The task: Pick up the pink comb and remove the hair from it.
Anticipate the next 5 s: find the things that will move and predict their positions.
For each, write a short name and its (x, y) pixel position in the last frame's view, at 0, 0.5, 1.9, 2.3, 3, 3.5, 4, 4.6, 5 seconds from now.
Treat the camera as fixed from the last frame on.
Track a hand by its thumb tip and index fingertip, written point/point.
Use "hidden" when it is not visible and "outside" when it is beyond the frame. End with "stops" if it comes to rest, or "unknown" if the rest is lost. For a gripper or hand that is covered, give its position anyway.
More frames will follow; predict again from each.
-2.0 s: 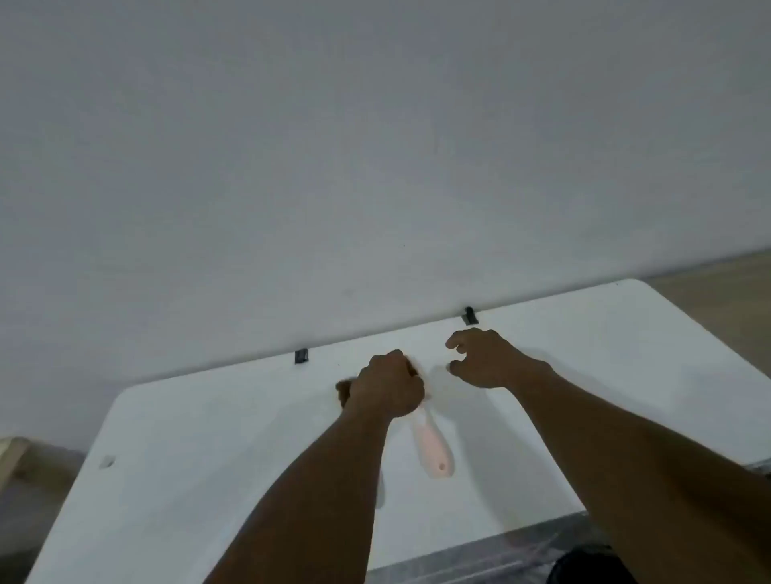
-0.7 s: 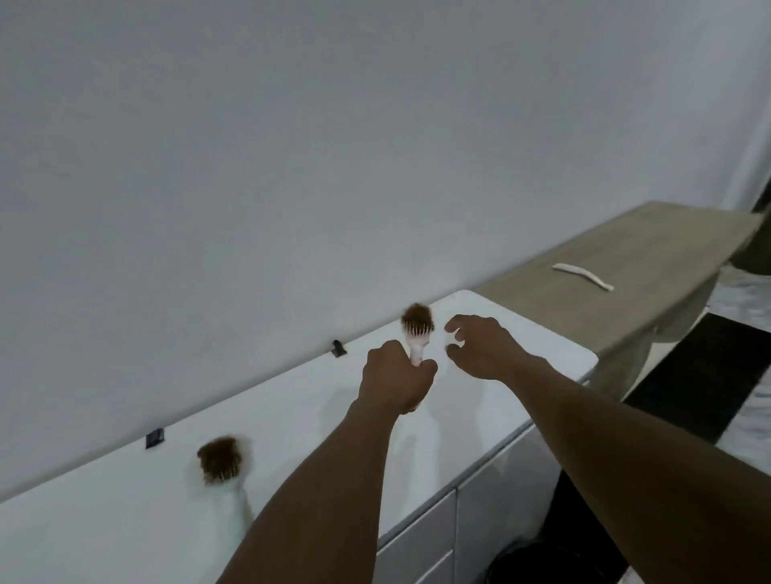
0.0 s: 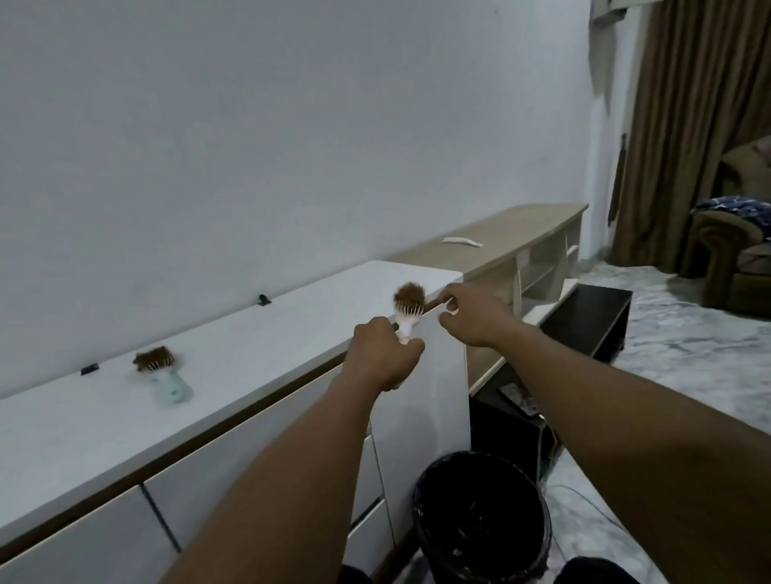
pink hairbrush: (406, 328) (455, 406) (459, 511) (459, 505) (459, 499) (454, 493) (454, 491) (456, 486) (457, 484)
clump of brown hair: (410, 296) (456, 383) (465, 500) (467, 495) (466, 488) (463, 486) (464, 483) (467, 481) (474, 479)
left hand: (413, 341)/(398, 353) (459, 424)/(443, 431) (460, 520)/(455, 528) (458, 513)/(459, 529) (460, 507)/(457, 519) (456, 503)/(451, 511) (458, 502)/(454, 510) (460, 498)/(455, 504) (460, 495)/(455, 503)
right hand: (442, 314)/(441, 302) (480, 397)/(477, 391) (469, 503)/(475, 508) (477, 497)/(478, 497) (478, 486)/(471, 488) (470, 488)/(468, 487) (458, 486)/(466, 479) (463, 466)/(472, 463) (483, 478)/(480, 474)

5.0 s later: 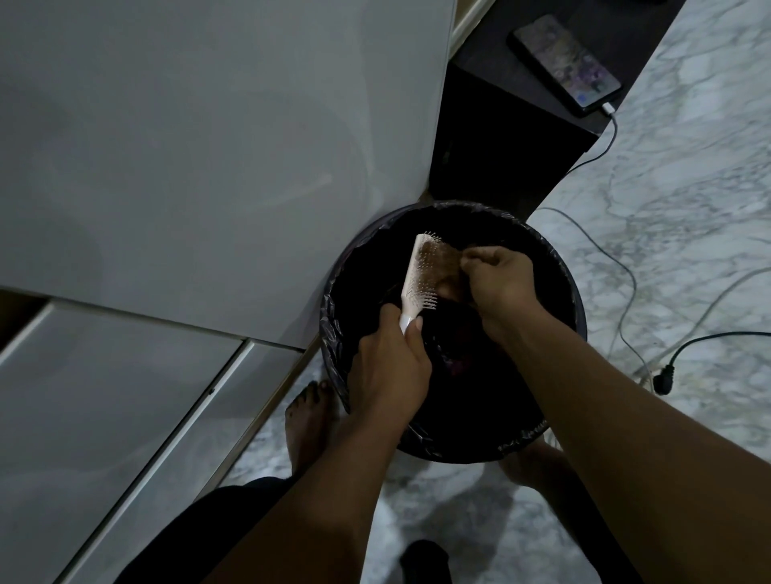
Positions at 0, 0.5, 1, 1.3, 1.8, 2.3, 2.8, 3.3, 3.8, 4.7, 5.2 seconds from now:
pink hairbrush: (413, 301) (413, 303) (412, 311) (411, 303) (404, 304) (421, 304) (413, 311) (409, 311) (416, 298) (418, 288) (432, 290)
clump of brown hair: (446, 267) (437, 266) (452, 273) (441, 262) (447, 262) (466, 257) (456, 272) (496, 245) hidden hidden hidden
left hand: (418, 316)/(406, 326) (418, 317)/(406, 327) (416, 320)/(403, 331) (415, 317)/(403, 326) (407, 315)/(397, 328) (424, 317)/(412, 330) (416, 321)/(405, 335) (410, 322)/(399, 334) (417, 315)/(400, 315) (418, 307)/(405, 311) (432, 308)/(420, 312)
right hand: (464, 264)/(458, 258) (433, 270)/(436, 262) (470, 272)/(456, 264) (416, 278)/(429, 253) (468, 262)/(451, 256) (455, 273)/(452, 263) (435, 301)/(435, 291) (470, 234)/(466, 225) (439, 291)/(441, 265) (473, 241)/(470, 271) (484, 208)/(449, 242)

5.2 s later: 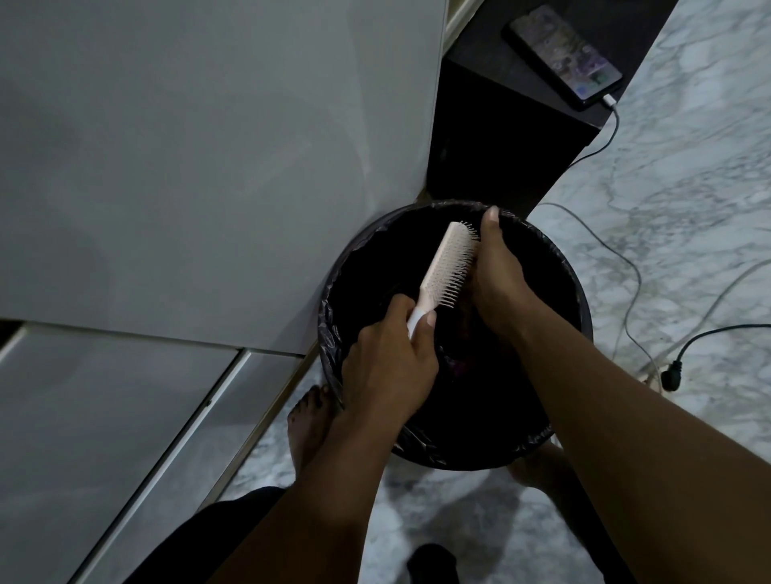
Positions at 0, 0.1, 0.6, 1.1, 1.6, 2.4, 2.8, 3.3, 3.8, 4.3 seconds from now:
pink hairbrush: (432, 293) (433, 297) (398, 310) (403, 305) (412, 292) (381, 305) (402, 305) (400, 296) (418, 305) (410, 305)
left hand: (432, 312)/(421, 316) (435, 315)/(422, 317) (400, 322)/(384, 328) (404, 316)/(395, 330) (415, 307)/(409, 320) (382, 318)/(367, 324) (402, 319)/(391, 331) (403, 305)/(399, 323) (420, 311)/(420, 336) (407, 308)/(412, 329)
right hand: (484, 206)/(449, 242) (473, 218)/(451, 246) (461, 235)/(460, 258) (427, 263)/(428, 265) (423, 255)/(421, 285) (457, 254)/(484, 269) (422, 288)/(420, 284) (443, 250)/(440, 265) (433, 258)/(438, 271) (414, 273)/(424, 257)

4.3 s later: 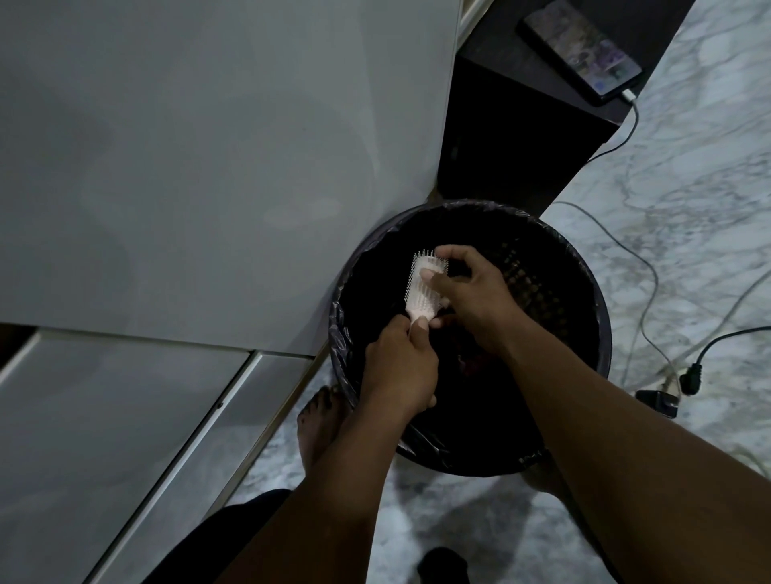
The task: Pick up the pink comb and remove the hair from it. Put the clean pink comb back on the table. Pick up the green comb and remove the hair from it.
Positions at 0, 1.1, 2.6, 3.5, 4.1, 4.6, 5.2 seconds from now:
pink hairbrush: (422, 307) (443, 317) hidden hidden hidden hidden hidden
left hand: (419, 311)/(424, 332) (444, 329)/(441, 360) unknown
right hand: (425, 275)/(435, 259) (480, 246)/(475, 283) unknown

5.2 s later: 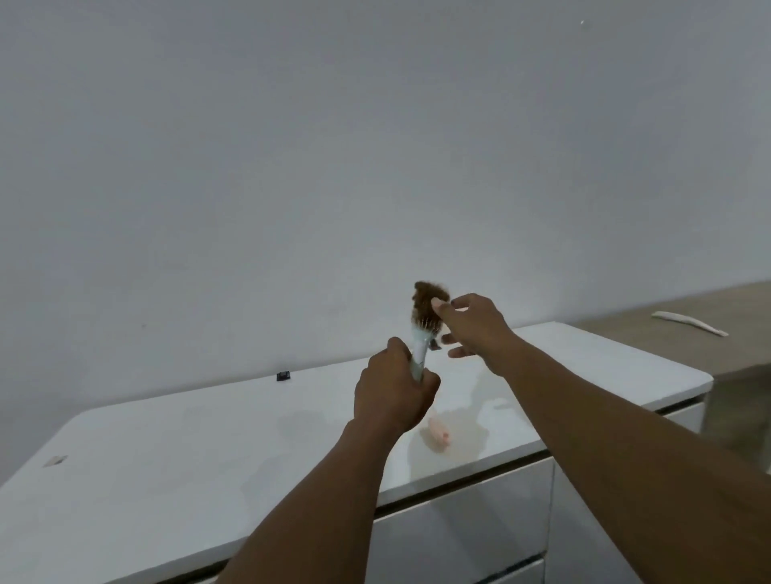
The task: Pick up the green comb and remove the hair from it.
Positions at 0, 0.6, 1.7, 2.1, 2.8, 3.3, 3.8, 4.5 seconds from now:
mint green hairbrush: (422, 340) (674, 515) outside outside outside outside outside outside
clump of brown hair: (429, 302) (676, 461) outside outside outside outside outside outside
left hand: (428, 369)/(409, 362) (685, 576)/(652, 549) outside outside outside outside outside outside
right hand: (435, 299)/(449, 305) (693, 455)/(709, 470) outside outside outside outside outside outside

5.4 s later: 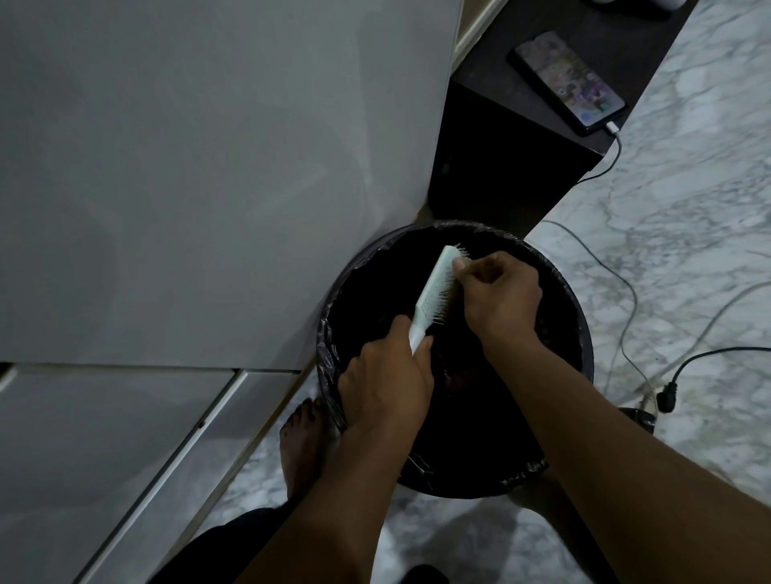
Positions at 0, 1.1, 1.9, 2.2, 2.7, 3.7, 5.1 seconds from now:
mint green hairbrush: (426, 308) (403, 304) (397, 303) (408, 305) (408, 315) (424, 308) (418, 317)
clump of brown hair: (472, 277) (450, 275) (460, 270) (463, 274) (461, 277) hidden hidden
left hand: (429, 330)/(409, 329) (413, 316)/(403, 340) (406, 317)/(397, 338) (416, 321)/(402, 338) (415, 331)/(396, 342) (430, 322)/(419, 350) (422, 333)/(407, 341)
right hand: (456, 255)/(461, 266) (439, 274)/(431, 269) (441, 273)/(433, 275) (447, 269)/(448, 268) (453, 259)/(450, 265) (435, 276)/(432, 302) (428, 296)/(430, 306)

